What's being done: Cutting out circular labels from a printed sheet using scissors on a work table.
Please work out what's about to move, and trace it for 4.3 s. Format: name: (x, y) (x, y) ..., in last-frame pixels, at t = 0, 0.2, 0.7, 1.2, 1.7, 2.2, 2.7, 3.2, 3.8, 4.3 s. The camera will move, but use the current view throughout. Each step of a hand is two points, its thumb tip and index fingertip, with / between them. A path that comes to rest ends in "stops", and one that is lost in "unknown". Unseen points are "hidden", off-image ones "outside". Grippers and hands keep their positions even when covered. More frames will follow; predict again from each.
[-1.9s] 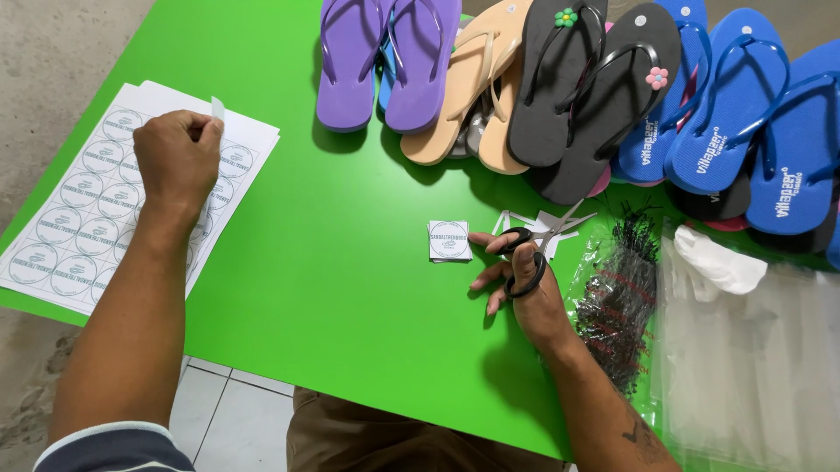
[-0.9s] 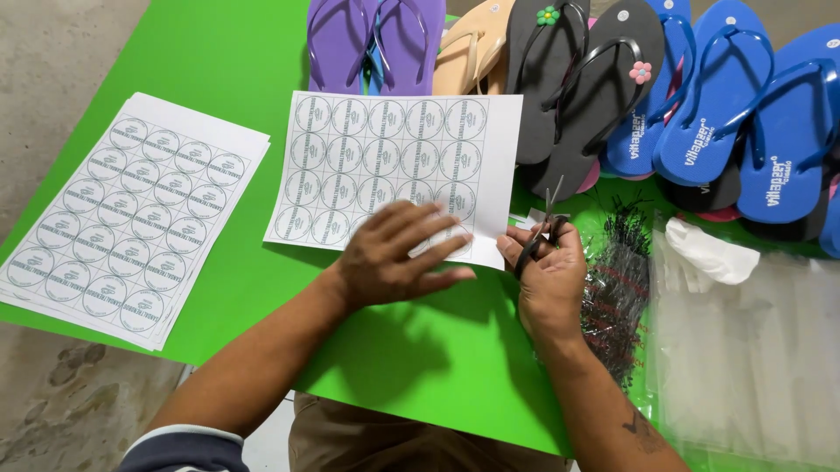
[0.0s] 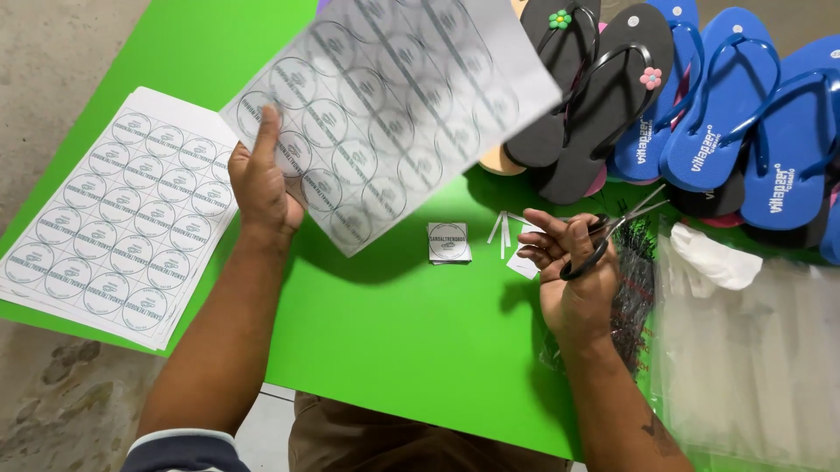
black-handled scissors: (606, 233) (578, 235) (583, 234) (581, 232) (599, 233) (589, 225) (593, 222) (583, 221) (599, 231) (499, 266)
printed sheet of circular labels: (390, 108) (394, 91) (461, 121) (462, 145) (424, 145) (460, 138) (449, 145) (447, 148) (432, 140) (411, 126)
left hand: (271, 110)/(272, 128) (291, 132)/(296, 137) (438, 271)/(444, 247) (444, 249)/(446, 253) (443, 200)/(443, 217) (483, 211)/(474, 222) (481, 219)/(474, 232) (465, 206)/(465, 223) (472, 207)/(470, 220) (455, 192)/(452, 200)
right hand: (579, 224)/(572, 223) (553, 234)/(550, 225) (534, 231)/(571, 228) (533, 225)/(567, 226) (556, 221)/(581, 219) (547, 224)/(586, 220) (550, 221)/(594, 215) (541, 228)/(585, 216) (561, 227)/(579, 215) (486, 278)/(480, 319)

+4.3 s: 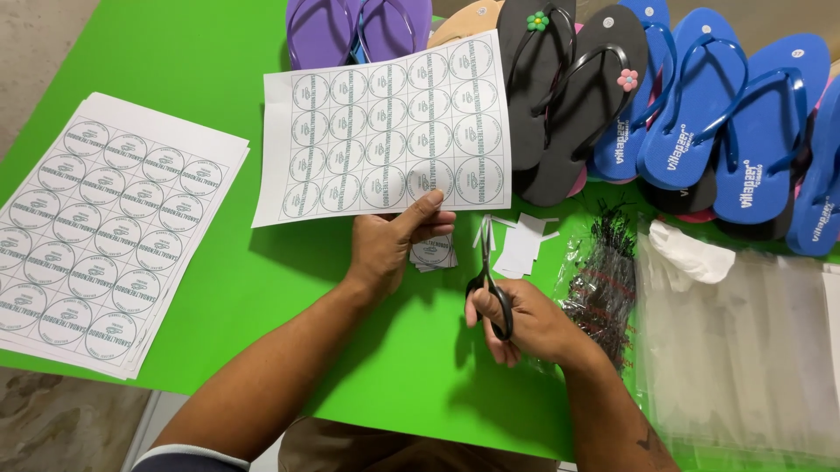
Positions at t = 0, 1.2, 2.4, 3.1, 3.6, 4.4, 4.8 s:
printed sheet of circular labels: (391, 132) (400, 155) (398, 155) (397, 155) (402, 162) stops
left hand: (440, 199)/(437, 207) (464, 231)/(453, 218) (465, 225)/(455, 215) (464, 223)/(457, 220) (471, 234)/(460, 228) stops
right hand: (475, 286)/(469, 326) (467, 277)/(460, 325) (457, 276)/(464, 328) stops

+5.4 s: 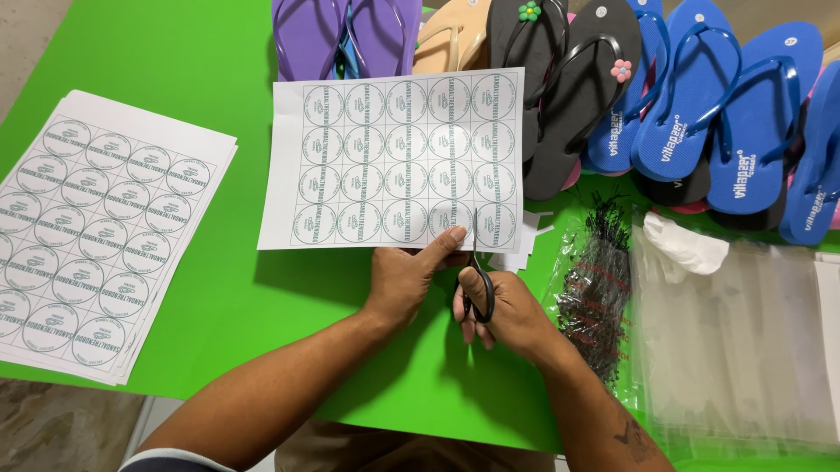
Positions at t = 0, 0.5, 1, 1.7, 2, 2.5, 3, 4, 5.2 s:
printed sheet of circular labels: (396, 161) (397, 161) (396, 161) (403, 167) (403, 167) (402, 167) (403, 167) (410, 174) (410, 173)
left hand: (465, 233)/(449, 224) (468, 231)/(452, 219) (464, 233)/(450, 224) (466, 239)/(451, 225) (464, 239)/(450, 227) (465, 237)/(452, 230) (466, 237)/(451, 226) (477, 249)/(456, 234) (479, 244)/(457, 226)
right hand: (463, 261)/(457, 319) (461, 263)/(457, 319) (459, 264)/(458, 320) (472, 257)/(461, 317) (470, 258)/(461, 320) (468, 257)/(464, 320) (465, 258)/(465, 319) (478, 253)/(467, 314) (472, 255)/(469, 316)

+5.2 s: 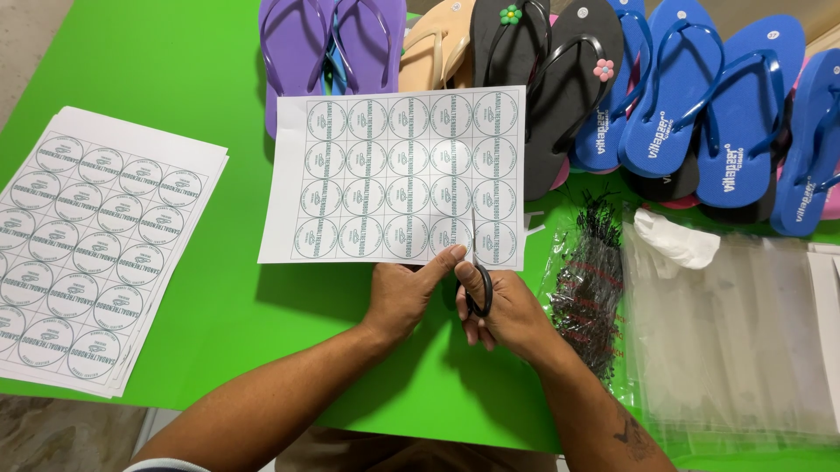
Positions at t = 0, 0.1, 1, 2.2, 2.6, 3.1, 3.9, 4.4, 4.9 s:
black-handled scissors: (475, 258) (475, 258) (480, 255) (489, 251) stops
printed sheet of circular labels: (396, 177) (396, 177) (401, 183) (408, 193) (407, 193) (404, 193) (410, 201) stops
left hand: (467, 245)/(446, 228) (467, 245)/(446, 227) (473, 248)/(456, 241) (470, 274)/(454, 301) (482, 261)/(463, 267) (477, 264)/(456, 261) (490, 275)/(470, 269) (497, 272)/(471, 276) (492, 262)/(471, 268)
right hand: (461, 257)/(461, 318) (461, 256)/(461, 317) (471, 251)/(464, 313) (482, 246)/(471, 310) (482, 246)/(472, 308) (477, 248)/(472, 310) (482, 246)/(474, 306) stops

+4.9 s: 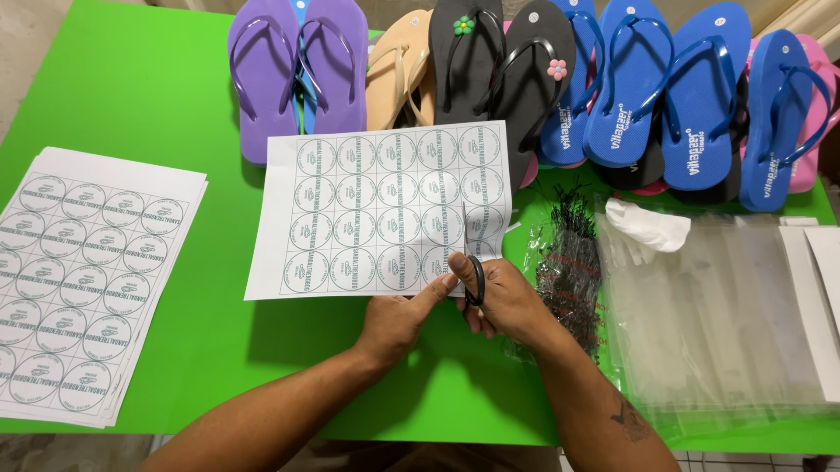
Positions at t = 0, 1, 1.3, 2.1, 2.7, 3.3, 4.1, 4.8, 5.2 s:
printed sheet of circular labels: (382, 210) (388, 221) (387, 222) (395, 217) (408, 204) (391, 212) (391, 219) (390, 220) (386, 226)
left hand: (466, 262)/(449, 270) (478, 266)/(455, 279) (477, 267)/(454, 284) (469, 286)/(448, 334) (447, 146)/(443, 77) (432, 124)/(415, 134) (424, 139)/(419, 148) (420, 145)/(418, 150) (419, 164)/(421, 165)
right hand: (453, 249)/(460, 307) (462, 249)/(471, 307) (461, 249)/(471, 307) (459, 248)/(477, 302) (442, 276)/(478, 301) (449, 282)/(471, 319) stops

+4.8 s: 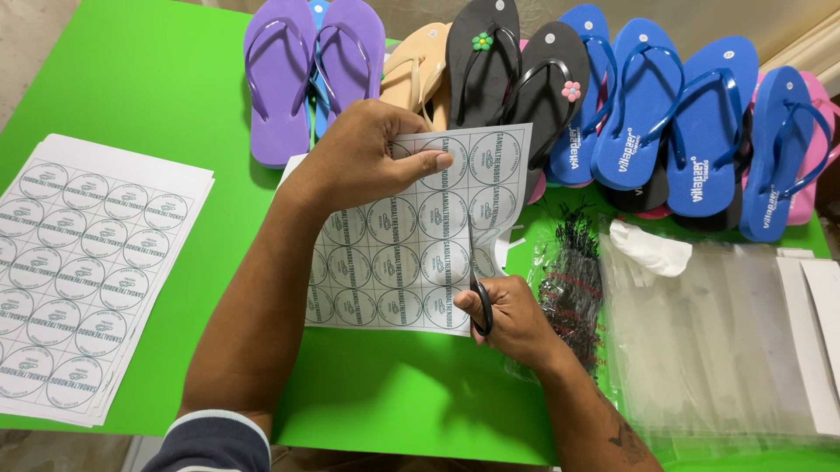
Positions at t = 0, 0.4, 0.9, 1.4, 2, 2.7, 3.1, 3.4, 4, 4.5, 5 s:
printed sheet of circular labels: (400, 229) (397, 235) (400, 244) (399, 244) (398, 244) (399, 260) (399, 259) (399, 258) (400, 257) (400, 258) (403, 272)
left hand: (436, 157)/(432, 161) (433, 175)/(435, 176) (442, 182)/(443, 180) (441, 182)/(442, 179) (437, 181)/(441, 177) (440, 206)/(443, 206) (442, 204)/(443, 204) (442, 202)/(443, 200) (439, 200)/(440, 200) (441, 198)/(444, 197) (449, 218)/(459, 202)

